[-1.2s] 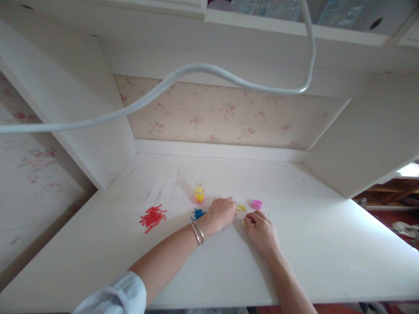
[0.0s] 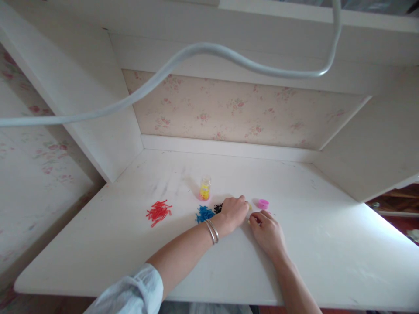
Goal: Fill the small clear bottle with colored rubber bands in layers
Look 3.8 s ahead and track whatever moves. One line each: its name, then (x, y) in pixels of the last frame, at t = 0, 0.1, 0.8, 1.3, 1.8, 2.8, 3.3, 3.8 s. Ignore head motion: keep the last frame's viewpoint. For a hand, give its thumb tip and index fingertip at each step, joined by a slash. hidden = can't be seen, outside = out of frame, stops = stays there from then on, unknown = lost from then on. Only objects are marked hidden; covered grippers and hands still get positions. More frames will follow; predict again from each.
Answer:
yellow rubber band: hidden hidden hidden hidden hidden (246, 204) (209, 174) hidden
left hand: (243, 207)/(245, 209) (244, 208)/(245, 210) (240, 204)/(241, 205) (242, 203)/(242, 204) (234, 198)/(234, 200) (189, 183)/(193, 182) (184, 204)/(187, 206) (184, 206)/(186, 207)
right hand: (253, 216)/(249, 221) (253, 216)/(249, 221) (255, 217)/(250, 219) (254, 218)/(250, 220) (251, 214)/(248, 215) (250, 204)/(247, 205) (213, 174)/(210, 174) (231, 180)/(228, 183)

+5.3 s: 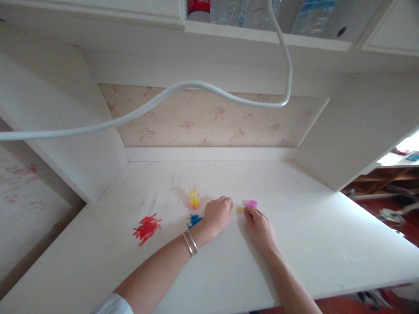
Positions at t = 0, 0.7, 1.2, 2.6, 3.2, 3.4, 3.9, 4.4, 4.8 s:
yellow rubber band: hidden hidden hidden hidden hidden (237, 208) (223, 198) (192, 186) hidden
left hand: (230, 205)/(231, 207) (190, 184)/(194, 184) (179, 201)/(182, 203) (177, 217)/(182, 221) (180, 218)/(183, 221) (180, 219)/(183, 221) (179, 219)/(183, 225) stops
right hand: (246, 210)/(242, 211) (246, 213)/(242, 211) (247, 209)/(245, 208) (219, 190)/(219, 190) (241, 210)/(238, 208) (241, 209)/(239, 209) (225, 198)/(225, 200) (196, 184)/(195, 187) (219, 186)/(219, 189)

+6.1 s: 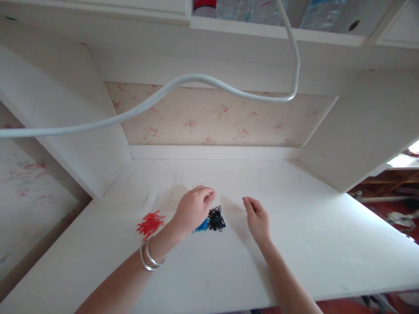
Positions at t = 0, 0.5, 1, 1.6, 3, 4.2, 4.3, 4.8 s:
yellow rubber band: (213, 195) (197, 184) hidden hidden hidden hidden hidden hidden
left hand: (214, 195)/(216, 197) (195, 183)/(199, 184) (178, 196)/(181, 195) (183, 227)/(186, 227) (187, 225)/(188, 227) (178, 217)/(180, 219) stops
right hand: (245, 199)/(242, 200) (236, 203)/(233, 205) (225, 209)/(222, 211) (212, 220)/(209, 218) (209, 218)/(205, 218) (203, 181)/(201, 180) (202, 181)/(200, 181) (207, 204)/(204, 207)

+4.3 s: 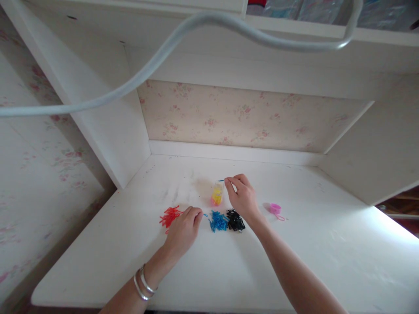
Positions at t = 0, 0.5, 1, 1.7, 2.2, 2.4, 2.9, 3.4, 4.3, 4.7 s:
blue rubber band: (206, 215) (205, 213) (217, 181) (218, 192) (218, 192) (218, 192) (218, 192) hidden hidden hidden
blue rubber band: hidden hidden hidden hidden hidden (227, 204) (221, 182) hidden hidden hidden
left hand: (200, 214)/(202, 216) (202, 212)/(203, 215) (216, 180)/(216, 180) (211, 190)/(211, 192) (216, 226)/(212, 224) (213, 227)/(211, 226) (209, 223)/(208, 229) (209, 219)/(209, 222) (216, 184)/(217, 186) (217, 182)/(218, 184)
right hand: (227, 181)/(223, 180) (231, 204)/(226, 207) (223, 225)/(220, 224) (226, 220)/(224, 223) (228, 214)/(224, 217) (233, 204)/(229, 206) (226, 182)/(223, 183) (228, 185)/(225, 185) (230, 212)/(225, 214) (229, 213)/(225, 215)

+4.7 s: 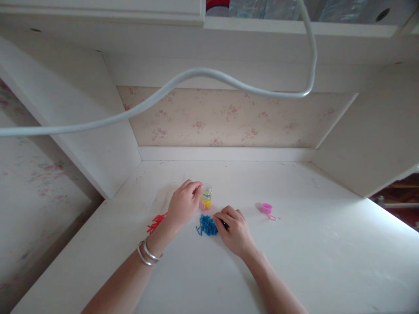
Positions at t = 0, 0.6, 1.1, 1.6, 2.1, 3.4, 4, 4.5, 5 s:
blue rubber band: hidden hidden hidden (214, 212) (206, 184) hidden hidden hidden hidden
left hand: (202, 187)/(204, 188) (200, 225)/(198, 227) (197, 229)/(199, 231) (195, 227)/(198, 230) (195, 228)/(194, 231) (199, 185)/(200, 187) (195, 187)/(196, 190) (199, 224)/(200, 226) (197, 227)/(200, 224)
right hand: (217, 217)/(213, 219) (211, 226)/(211, 231) (212, 220)/(209, 223) (220, 208)/(216, 211) (210, 180)/(209, 182) (221, 206)/(218, 208) (211, 222)/(210, 221) (209, 225)/(209, 231) (208, 227)/(208, 229)

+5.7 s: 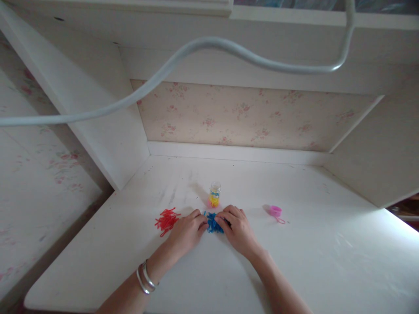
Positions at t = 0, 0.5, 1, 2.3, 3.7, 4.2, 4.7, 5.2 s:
blue rubber band: hidden (224, 200) (216, 183) hidden hidden hidden hidden hidden
blue rubber band: hidden hidden (204, 214) (215, 187) hidden hidden hidden hidden
left hand: (207, 224)/(207, 226) (206, 223)/(209, 225) (206, 224)/(206, 229) (209, 186)/(210, 187) (207, 226)/(209, 226) (206, 219)/(208, 224) stops
right hand: (217, 219)/(215, 220) (229, 196)/(226, 197) (221, 180)/(219, 181) (221, 220)/(218, 224) (220, 223)/(218, 227) (222, 218)/(220, 221) (227, 212)/(224, 216) (227, 213)/(224, 215)

